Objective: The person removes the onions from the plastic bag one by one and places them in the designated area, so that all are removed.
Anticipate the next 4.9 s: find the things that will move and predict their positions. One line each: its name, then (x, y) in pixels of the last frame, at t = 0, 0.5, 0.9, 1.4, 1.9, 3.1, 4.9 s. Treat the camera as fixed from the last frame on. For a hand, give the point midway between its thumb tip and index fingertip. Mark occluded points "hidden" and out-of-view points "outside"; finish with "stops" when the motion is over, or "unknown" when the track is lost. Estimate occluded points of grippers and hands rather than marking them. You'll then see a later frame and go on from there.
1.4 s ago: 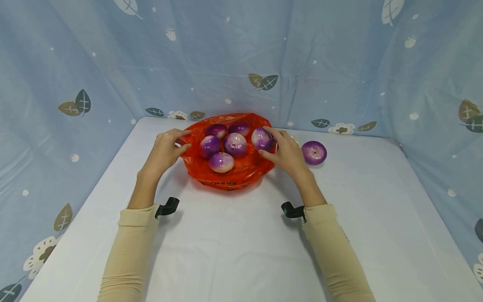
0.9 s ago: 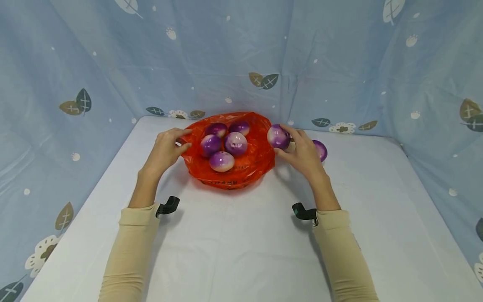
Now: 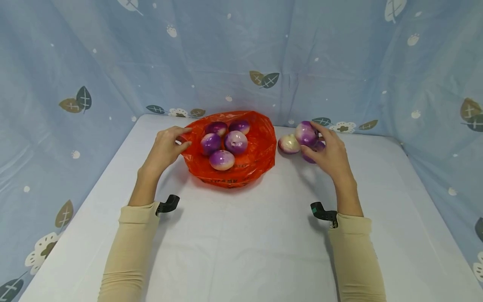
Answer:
purple and white onion: (306, 133) (318, 134) (329, 135) (335, 139) (337, 142) (339, 151) (339, 152)
right hand: (306, 135) (319, 134) (329, 136) (336, 138) (340, 142) (341, 151) (344, 150)

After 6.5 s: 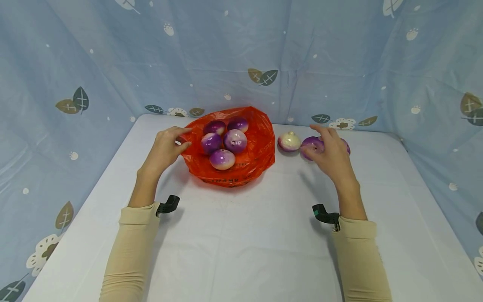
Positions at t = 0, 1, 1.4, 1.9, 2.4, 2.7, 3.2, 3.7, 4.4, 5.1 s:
right hand: (307, 137) (275, 149) (266, 150) (252, 154) (239, 155) (233, 154) (220, 154) (216, 157) stops

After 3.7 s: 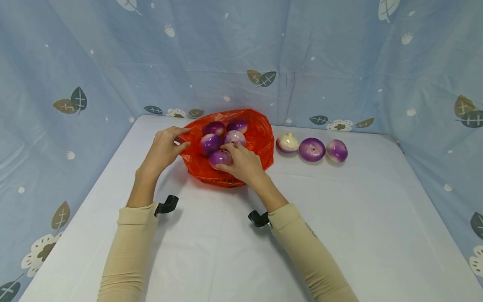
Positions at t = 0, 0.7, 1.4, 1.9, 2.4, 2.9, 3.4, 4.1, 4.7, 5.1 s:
purple and white onion: (220, 159) (220, 160) (222, 161) (228, 160) (236, 157) (245, 155) (254, 153) (270, 149) (287, 144) (301, 142)
right hand: (216, 158) (216, 160) (218, 160) (223, 159) (231, 157) (241, 156) (251, 154) (269, 150) (287, 147) (302, 143)

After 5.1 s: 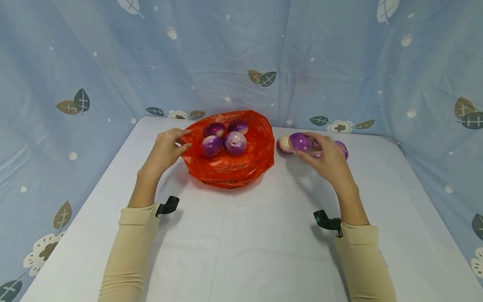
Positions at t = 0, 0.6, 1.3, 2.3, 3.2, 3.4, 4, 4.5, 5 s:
purple and white onion: (301, 143) (318, 141) (339, 142) (362, 147) (358, 156) stops
right hand: (302, 144) (317, 143) (341, 141) (366, 146) (362, 154) (363, 154) (365, 154) stops

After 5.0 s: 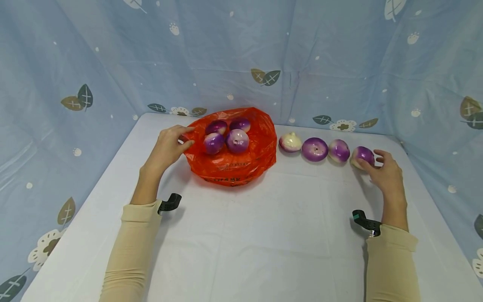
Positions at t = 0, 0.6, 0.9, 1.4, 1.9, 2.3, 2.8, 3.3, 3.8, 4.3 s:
right hand: (371, 154) (369, 154) (371, 150) (369, 142) (350, 137) (333, 138) (313, 139) (295, 138) (273, 139) (248, 139)

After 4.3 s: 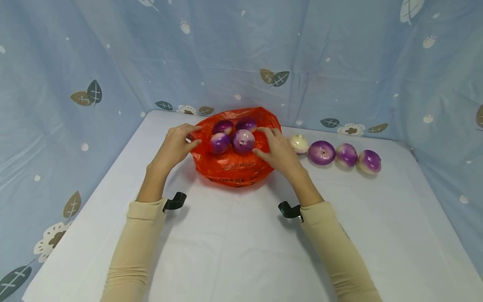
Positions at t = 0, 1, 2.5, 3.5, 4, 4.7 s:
purple and white onion: (244, 141) (243, 141) (246, 140) (248, 142) (253, 141) (266, 138)
right hand: (254, 139) (238, 137) (242, 140) (242, 140) (246, 140) (262, 137)

